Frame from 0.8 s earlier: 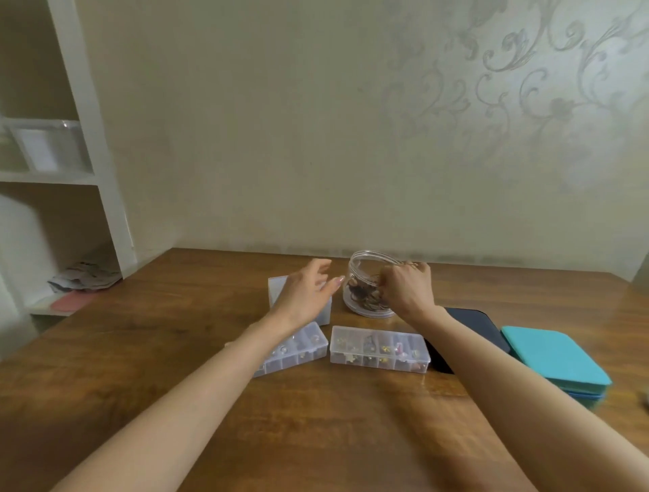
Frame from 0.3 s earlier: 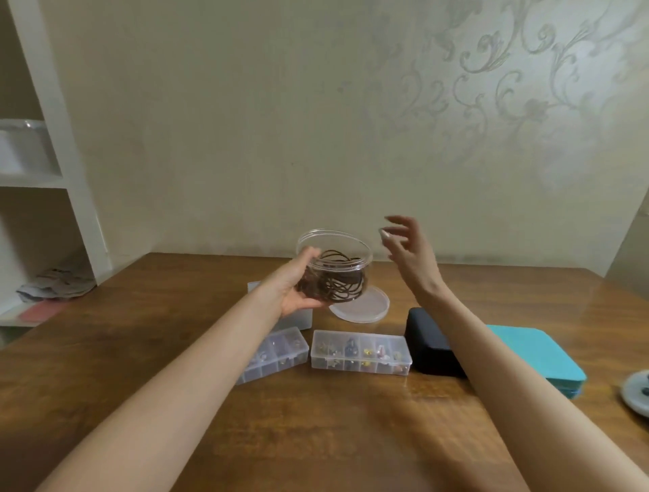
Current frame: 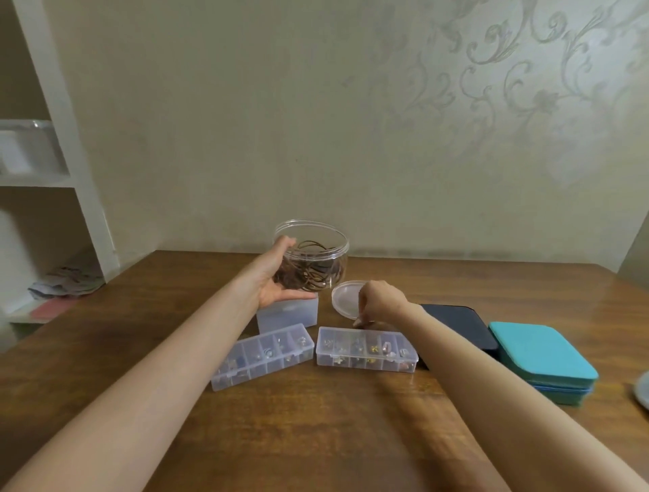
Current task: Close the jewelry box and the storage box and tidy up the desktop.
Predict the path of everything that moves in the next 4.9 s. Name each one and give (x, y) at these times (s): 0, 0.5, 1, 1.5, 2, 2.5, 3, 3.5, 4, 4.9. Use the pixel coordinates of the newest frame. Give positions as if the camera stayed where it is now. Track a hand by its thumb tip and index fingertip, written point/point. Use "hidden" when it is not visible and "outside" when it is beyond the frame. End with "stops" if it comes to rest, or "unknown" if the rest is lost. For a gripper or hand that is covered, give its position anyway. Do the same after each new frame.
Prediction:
round clear jar of hair ties: (311, 258) (313, 258) (336, 279) (352, 294) (353, 296) (348, 295) (346, 302) (350, 304) (366, 305) (375, 307)
round translucent jar lid: (355, 299) (375, 202) (337, 252) (352, 265) (361, 266) (354, 270) (351, 273) (354, 275) (363, 279) (376, 284)
long clear compartment organizer: (262, 356) (262, 356) (262, 356) (262, 356) (262, 356) (262, 356) (262, 356) (262, 356) (262, 356) (280, 360)
left hand: (303, 244)/(295, 255) (304, 241)/(293, 246) (321, 243)/(310, 255) (316, 257)/(357, 280) (328, 259)/(368, 275) (324, 258)/(364, 264) (327, 261)/(369, 272) (322, 262)/(360, 270) (304, 342)/(259, 292) (291, 377)/(275, 326)
right hand: (355, 324)/(366, 311) (398, 221)/(391, 227) (340, 251)/(360, 233) (330, 282)/(335, 230) (352, 301)/(341, 235) (331, 298)/(335, 226) (324, 294)/(343, 232) (326, 281)/(352, 235) (337, 293)/(358, 266) (502, 373)/(507, 318)

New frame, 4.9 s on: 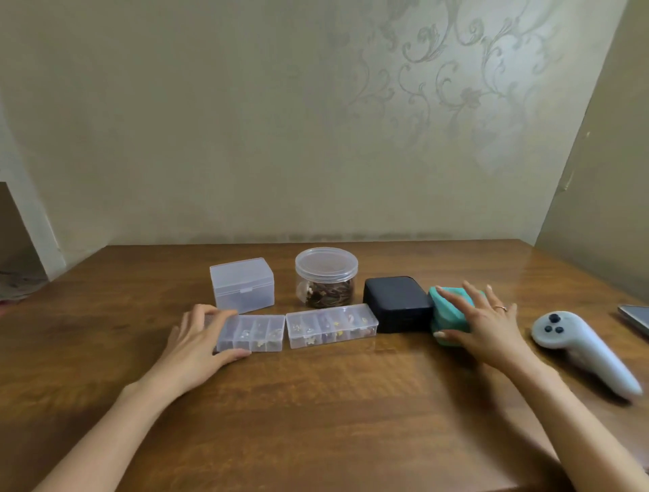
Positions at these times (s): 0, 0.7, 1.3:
teal jewelry box: (457, 313) (446, 303) (451, 304)
left hand: (252, 349)/(235, 306) (276, 333)/(224, 303) (254, 288)/(255, 263)
right hand: (434, 329)/(437, 284) (429, 325)/(429, 283) (324, 287)/(324, 264)

